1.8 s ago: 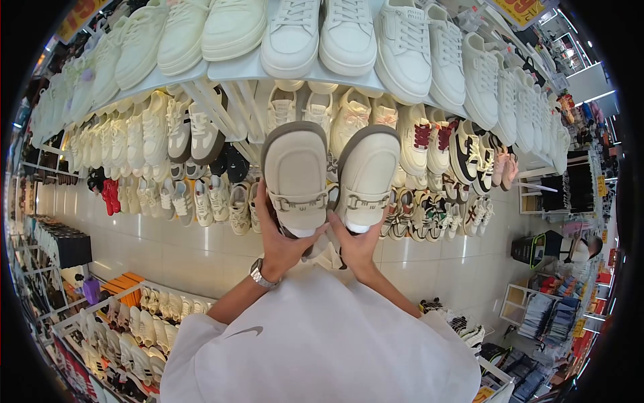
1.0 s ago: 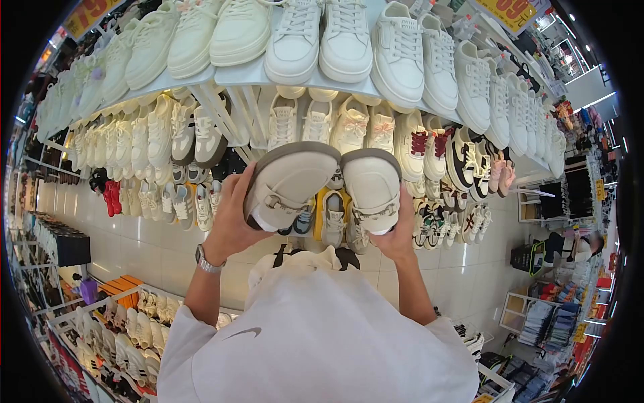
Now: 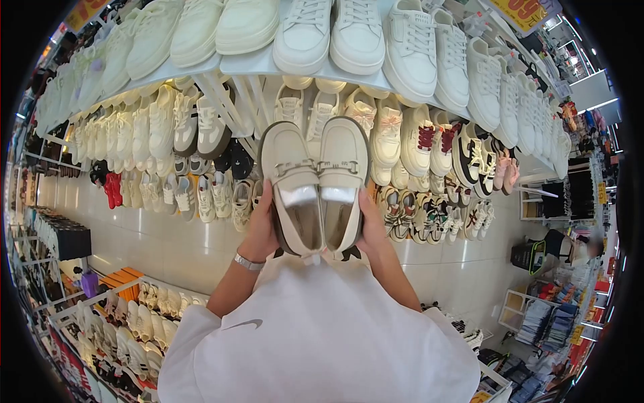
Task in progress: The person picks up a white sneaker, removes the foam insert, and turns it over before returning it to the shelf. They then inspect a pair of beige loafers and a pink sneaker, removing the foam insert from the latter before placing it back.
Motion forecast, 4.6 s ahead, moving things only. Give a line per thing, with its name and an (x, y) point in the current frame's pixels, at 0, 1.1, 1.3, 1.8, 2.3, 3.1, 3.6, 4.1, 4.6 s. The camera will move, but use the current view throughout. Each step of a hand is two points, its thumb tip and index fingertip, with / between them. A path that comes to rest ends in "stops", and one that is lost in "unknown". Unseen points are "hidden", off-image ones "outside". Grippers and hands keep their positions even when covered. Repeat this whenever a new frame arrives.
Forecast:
beige loafer with metal buckle: (293, 185) (315, 193) (325, 209) (362, 233) (379, 199) outside outside outside outside
beige loafer with metal buckle: (342, 181) (356, 201) (371, 213) (405, 233) (454, 213) outside outside outside (479, 3)
left hand: (266, 180)/(294, 176) (296, 196)/(318, 193) (299, 220)/(324, 207) (341, 256)/(336, 220) (372, 269)/(331, 189) outside outside outside (442, 49)/(451, 36)
right hand: (360, 189)/(342, 184) (378, 214)/(358, 204) (388, 227)/(369, 216) (417, 249)/(413, 227) (431, 257)/(461, 197) outside outside outside (500, 107)/(488, 88)

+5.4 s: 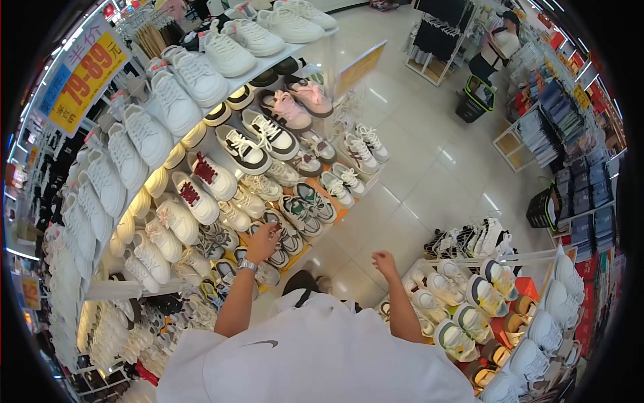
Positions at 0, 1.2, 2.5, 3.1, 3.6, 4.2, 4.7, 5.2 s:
pink sneaker with ribbon laces: (286, 109) (286, 109) (328, 118) (330, 146) (293, 193) (283, 210) (319, 175) (345, 171)
white foam shoe insert: hidden hidden (305, 121) (346, 160) hidden hidden hidden (357, 154)
left hand: (279, 238)/(276, 228) (321, 157)/(317, 158) (329, 163)/(331, 163) (317, 159)/(327, 151) (301, 198)/(287, 206) (294, 214)/(279, 222) (328, 182)/(311, 192) (338, 180)/(340, 178)
right hand: (373, 256)/(373, 256) (344, 152)/(342, 155) (355, 122)/(344, 127) (342, 116)/(341, 121) (324, 197)/(322, 195) (315, 208)/(305, 204) (348, 179)/(337, 178) (362, 153)/(349, 156)

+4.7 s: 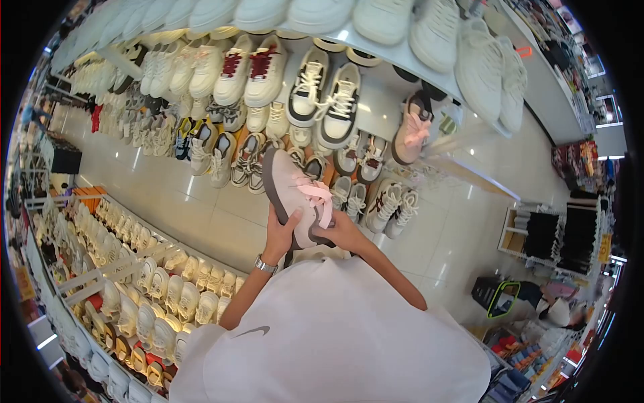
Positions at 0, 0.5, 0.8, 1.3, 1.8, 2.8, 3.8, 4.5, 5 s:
pink sneaker with ribbon laces: (299, 198) (320, 221) (322, 230) (331, 225) (343, 220) (345, 228) (344, 218) (335, 231) (345, 230)
white foam shoe insert: hidden (348, 228) (353, 229) (365, 216) (362, 222) (357, 235) (367, 240) (406, 271) (406, 274)
left hand: (299, 210)/(285, 193) (310, 217)/(320, 214) (311, 222)/(322, 220) (314, 218)/(334, 208) (327, 213)/(345, 208) (335, 217)/(349, 218) (342, 224)/(325, 214) (318, 226)/(341, 225) (328, 226)/(344, 223)
right hand: (313, 230)/(314, 215) (349, 236)/(345, 218) (356, 234)/(357, 224) (365, 216)/(375, 200) (372, 223)/(374, 216) (368, 238)/(370, 234) (373, 242)/(373, 238) (440, 261)/(419, 263) (440, 265)/(422, 265)

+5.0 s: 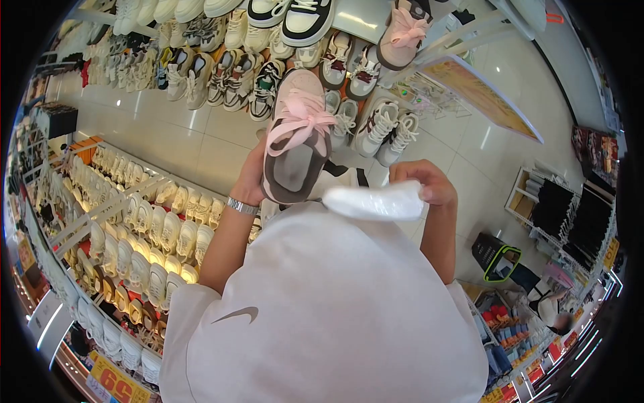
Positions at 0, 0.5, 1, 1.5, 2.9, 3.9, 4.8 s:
pink sneaker with ribbon laces: (298, 136) (289, 120) (311, 111) (296, 108) (338, 97) (351, 89) (367, 89)
white foam shoe insert: (374, 201) (337, 165) (330, 145) (294, 115) (336, 143) hidden hidden
left hand: (273, 129)/(300, 127) (277, 120)/(286, 112) (299, 114)/(300, 105) (273, 99)/(309, 104) (310, 88)/(330, 92) (317, 82)/(338, 92) (351, 96)/(334, 83)
right hand: (424, 195)/(401, 193) (367, 183)/(376, 172) (333, 152)/(340, 145) (350, 123)/(354, 110) (347, 173)/(350, 159) (341, 160)/(337, 140) (360, 144)/(368, 125)

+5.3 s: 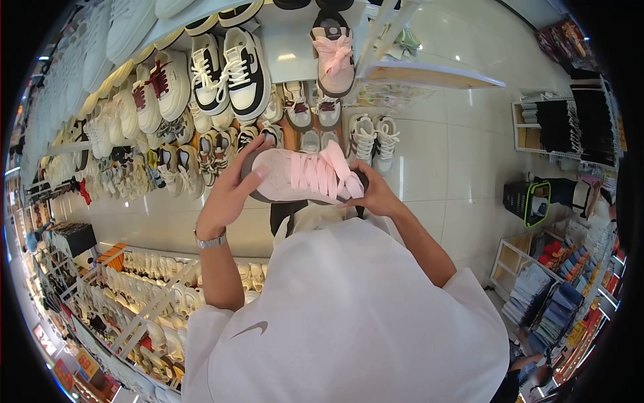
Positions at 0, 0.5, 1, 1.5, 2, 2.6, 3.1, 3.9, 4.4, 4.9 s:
pink sneaker with ribbon laces: (305, 175) (289, 129) (293, 70) (286, 50) stops
pink sneaker with ribbon laces and brown stripes: (333, 55) (333, 55) (333, 52) (335, 84) (352, 169) (337, 154) (334, 155) (319, 142) (315, 141) (304, 163)
white foam shoe insert: hidden hidden hidden hidden (338, 166) (350, 164) (347, 169) (340, 159) (354, 174) (409, 197)
left hand: (262, 166)/(263, 139) (272, 180)/(265, 159) (293, 107)/(293, 101) (284, 80)/(288, 80) (316, 128)/(343, 139) (310, 156)/(326, 145) (308, 149)/(329, 141) (298, 135)/(314, 126) (303, 144)/(300, 132) (276, 144)/(304, 136)
right hand: (343, 203)/(342, 167) (330, 112)/(337, 88) (338, 80)/(335, 87) (340, 118)/(338, 116) (399, 183)/(380, 162) (384, 169)/(383, 165) (361, 174)/(364, 167) (366, 169)/(368, 160) (365, 177)/(371, 167) (441, 187)/(409, 169)

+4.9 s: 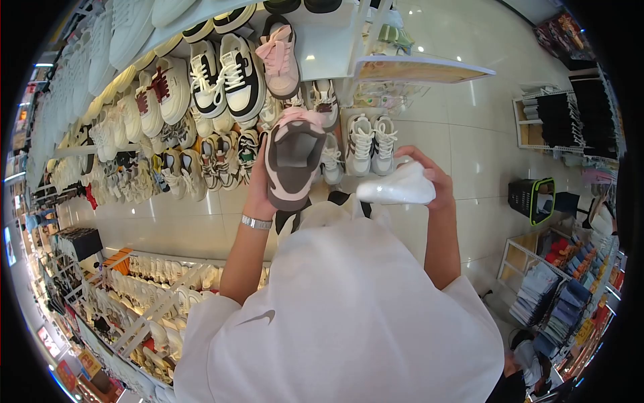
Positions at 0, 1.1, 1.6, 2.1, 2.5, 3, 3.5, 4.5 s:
pink sneaker with ribbon laces and brown stripes: (295, 158) (304, 157) (312, 156) (320, 168) (315, 165) (325, 153) (323, 166) (315, 159)
white foam shoe insert: (399, 187) (385, 215) (344, 188) (334, 173) (327, 161) hidden hidden hidden
left hand: (267, 141)/(294, 132) (269, 158)/(294, 145) (289, 155)/(304, 146) (295, 149)/(318, 146) (292, 141)/(310, 140) (323, 151)/(305, 135) (296, 179)/(291, 147) (241, 161)/(285, 170)
right hand: (430, 175)/(397, 160) (421, 193)/(396, 184) (348, 201)/(359, 176) (338, 170)/(360, 154) (358, 166)/(347, 167) (333, 190)/(328, 181) (340, 180)/(349, 154) (358, 151)/(357, 135)

